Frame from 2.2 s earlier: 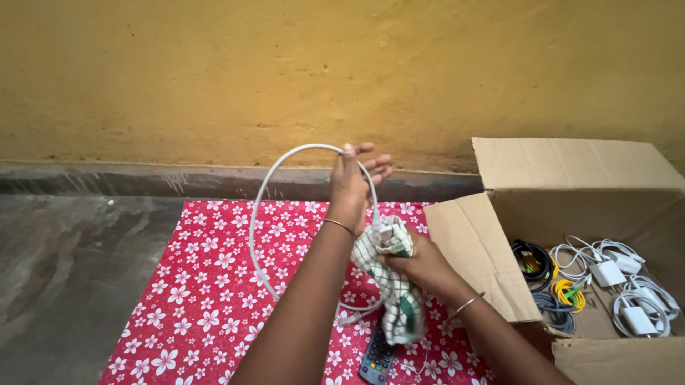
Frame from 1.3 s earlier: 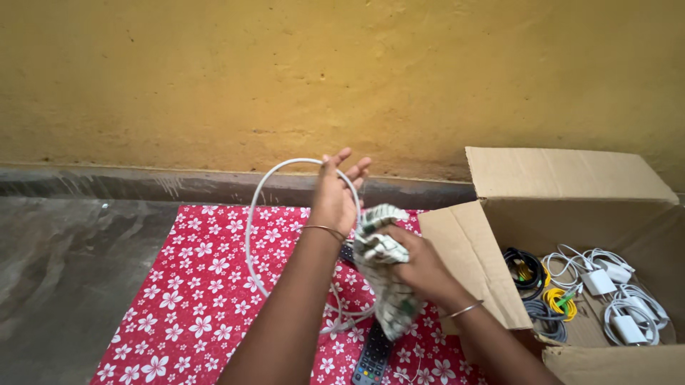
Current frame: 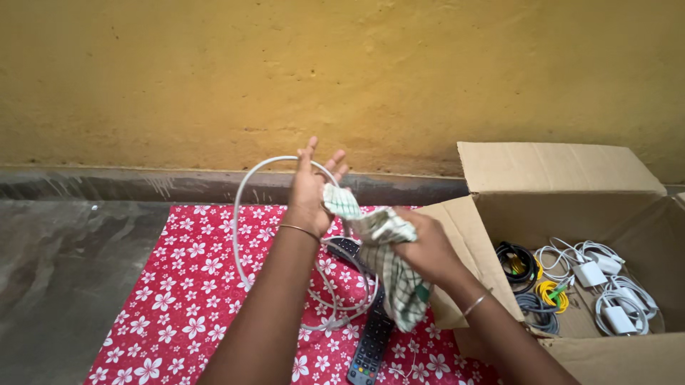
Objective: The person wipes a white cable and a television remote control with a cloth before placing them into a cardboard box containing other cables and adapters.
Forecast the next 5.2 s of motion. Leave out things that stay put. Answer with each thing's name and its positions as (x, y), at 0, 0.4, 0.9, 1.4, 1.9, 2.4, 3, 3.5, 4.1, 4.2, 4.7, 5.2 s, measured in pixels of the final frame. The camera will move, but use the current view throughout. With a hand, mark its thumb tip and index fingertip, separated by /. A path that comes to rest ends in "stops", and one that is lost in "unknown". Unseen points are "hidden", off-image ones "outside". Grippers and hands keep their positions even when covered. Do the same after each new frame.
white cable: (246, 198) (250, 191) (336, 228) (358, 206) (362, 169) (355, 200) (382, 150) (331, 164) (372, 173) (378, 165) (371, 151) (329, 152)
white and green checked cloth: (386, 252) (385, 303) (375, 320) stops
left hand: (305, 151)/(321, 141) (309, 143)/(334, 136) (365, 151)/(361, 175) (357, 117)/(364, 146) (357, 59)/(369, 61) (356, 164)/(354, 181) (359, 115)/(368, 151) (313, 101)/(329, 105) (364, 152)/(363, 185) (373, 145)/(376, 189) (353, 112)/(364, 140) (348, 134)/(343, 139)
right hand: (392, 237)/(384, 208) (380, 273)/(367, 247) (398, 195)/(397, 166) (398, 128)/(389, 138) (351, 170)/(349, 178) (356, 201)/(360, 193) (406, 138)/(403, 157) (352, 208)/(355, 209) (391, 170)/(399, 166) (398, 158)/(407, 156) (384, 173)/(377, 191) (346, 241)/(357, 236)

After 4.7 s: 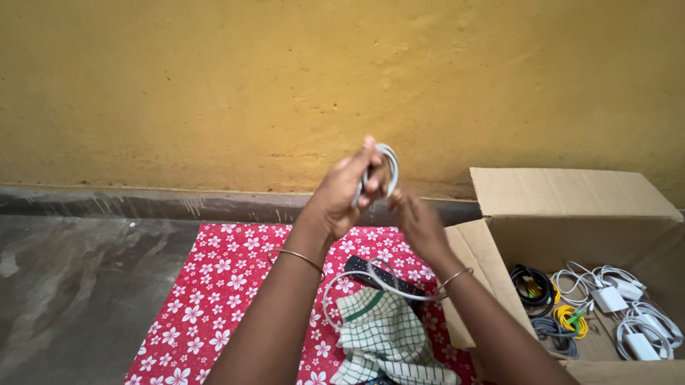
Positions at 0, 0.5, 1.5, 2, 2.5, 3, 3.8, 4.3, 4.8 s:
white cable: (383, 174) (343, 175) (355, 225) (370, 220) (408, 211) (368, 180) (393, 216) (389, 208) (344, 176)
left hand: (365, 139)/(376, 164) (361, 158)/(356, 162) (361, 199)/(368, 209) (382, 208)/(386, 220) (401, 176)/(405, 205) (363, 135)/(371, 150) (386, 212)/(373, 236) (375, 170)/(374, 205) (321, 137)/(335, 159)
right hand: (395, 194)/(389, 212) (359, 260)/(370, 256) (386, 253)/(396, 245) (385, 234)/(393, 226) (407, 185)/(420, 183) (382, 213)/(390, 211) (402, 218)/(405, 207) (417, 190)/(418, 183) (364, 238)/(373, 234)

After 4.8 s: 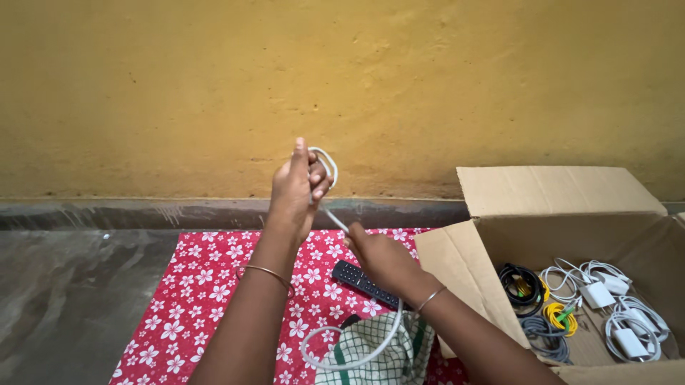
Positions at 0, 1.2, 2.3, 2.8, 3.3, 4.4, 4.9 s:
white cable: (324, 180) (365, 264) (326, 212) (356, 237) (364, 197) (359, 227) (357, 233)
left hand: (298, 141)/(314, 162) (371, 242)/(360, 264) (346, 205)/(339, 221) (372, 235)/(352, 255) (345, 179)/(345, 204) (361, 228)/(354, 197) (348, 192)/(357, 214)
right hand: (347, 243)/(356, 238) (386, 223)/(399, 215) (343, 265)/(350, 264) (377, 230)/(386, 221) (386, 187)/(374, 202) (375, 222)/(377, 219) (365, 220)/(373, 213)

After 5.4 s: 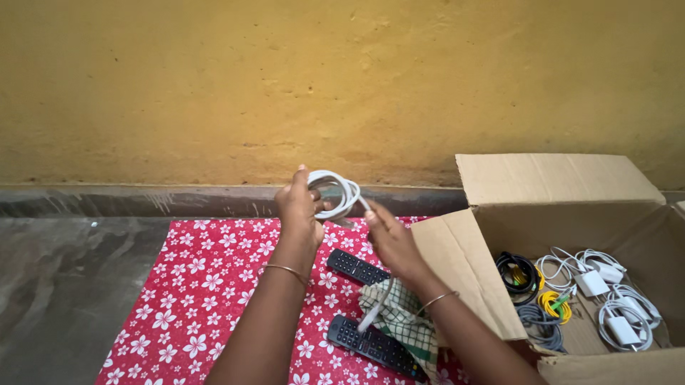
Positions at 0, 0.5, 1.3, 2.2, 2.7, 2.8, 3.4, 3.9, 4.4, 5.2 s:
white cable: (333, 195) (363, 184) (356, 227) (328, 213) (339, 220) (341, 218) (358, 218) (343, 214) (345, 208) (347, 232)
left hand: (301, 167)/(311, 177) (332, 170)/(336, 180) (362, 222)/(363, 220) (314, 204)/(315, 204) (329, 211)/(327, 211) (332, 209)/(333, 208) (356, 216)/(339, 214) (329, 206)/(340, 206) (329, 199)/(338, 203) (342, 209)/(346, 215)
right hand: (370, 214)/(361, 205) (368, 200)/(355, 203) (369, 228)/(371, 211) (371, 235)/(362, 229) (378, 227)/(381, 225) (382, 228)/(386, 225) (373, 246)/(373, 248) (376, 217)/(377, 195) (362, 239)/(367, 235) (397, 218)/(394, 220)

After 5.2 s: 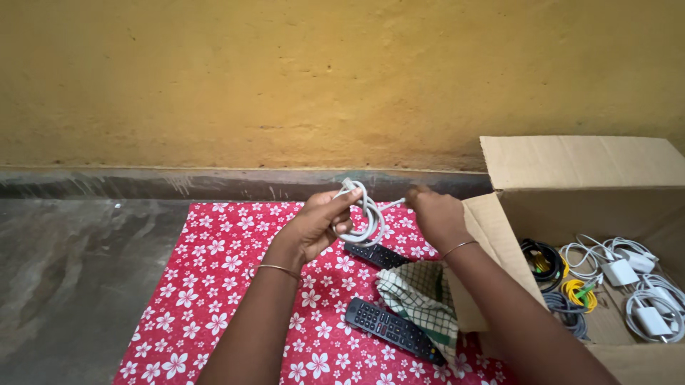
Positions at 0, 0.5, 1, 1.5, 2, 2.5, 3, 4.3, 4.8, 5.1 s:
white cable: (362, 216) (340, 205) (352, 211) (353, 210) (360, 206) (364, 220) (398, 208) (591, 272) (600, 303) (596, 305)
left hand: (357, 192)/(362, 199) (344, 185)/(347, 189) (353, 191)/(354, 192) (353, 189)/(357, 189) (365, 189)/(366, 197) (357, 188)/(364, 196) (381, 179)/(395, 198) (558, 255)/(549, 267) (574, 306)/(556, 288) (563, 297)/(555, 292)
right hand: (414, 203)/(411, 205) (415, 183)/(412, 178) (373, 215)/(363, 198) (368, 220)/(360, 212) (364, 220)/(368, 215) (377, 211)/(363, 216) (410, 189)/(397, 200) (574, 252)/(559, 249) (578, 296)/(566, 288) (575, 295)/(550, 285)

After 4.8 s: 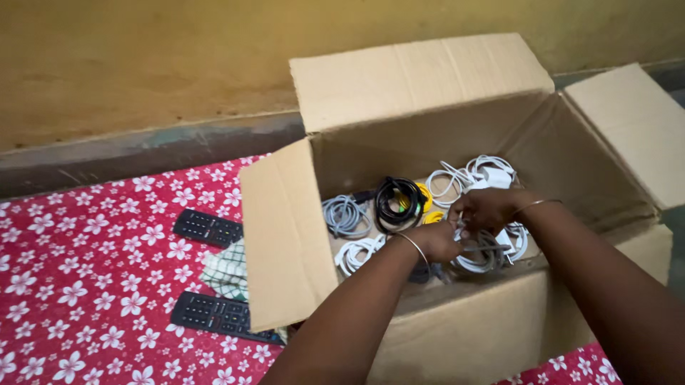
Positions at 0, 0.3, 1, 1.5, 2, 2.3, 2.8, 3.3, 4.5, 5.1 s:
white cable: (476, 249) (470, 253) (473, 267) stops
white and green checked cloth: (227, 272) (227, 272) (227, 272) (227, 272) (227, 272) (252, 262) (199, 260) (96, 230) (62, 202) (109, 315)
black remote control: (227, 318) (227, 318) (227, 318) (227, 318) (227, 318) (229, 323) (195, 319) (108, 210) (115, 211) (82, 195)
left hand: (461, 250)/(449, 230) (445, 245)/(442, 238) (409, 177)/(399, 170) (254, 147)/(256, 157) (199, 228)/(200, 231) (216, 325)/(221, 288) (211, 312)/(213, 298) (124, 209)/(161, 209) (121, 195)/(150, 183) (101, 191)/(129, 185)
right hand: (464, 238)/(455, 231) (463, 237)/(442, 229) (415, 166)/(412, 169) (278, 156)/(278, 148) (198, 233)/(217, 206) (246, 298)/(273, 242) (230, 217)/(241, 205) (162, 197)/(153, 164) (166, 212)/(115, 173) (157, 270)/(122, 253)

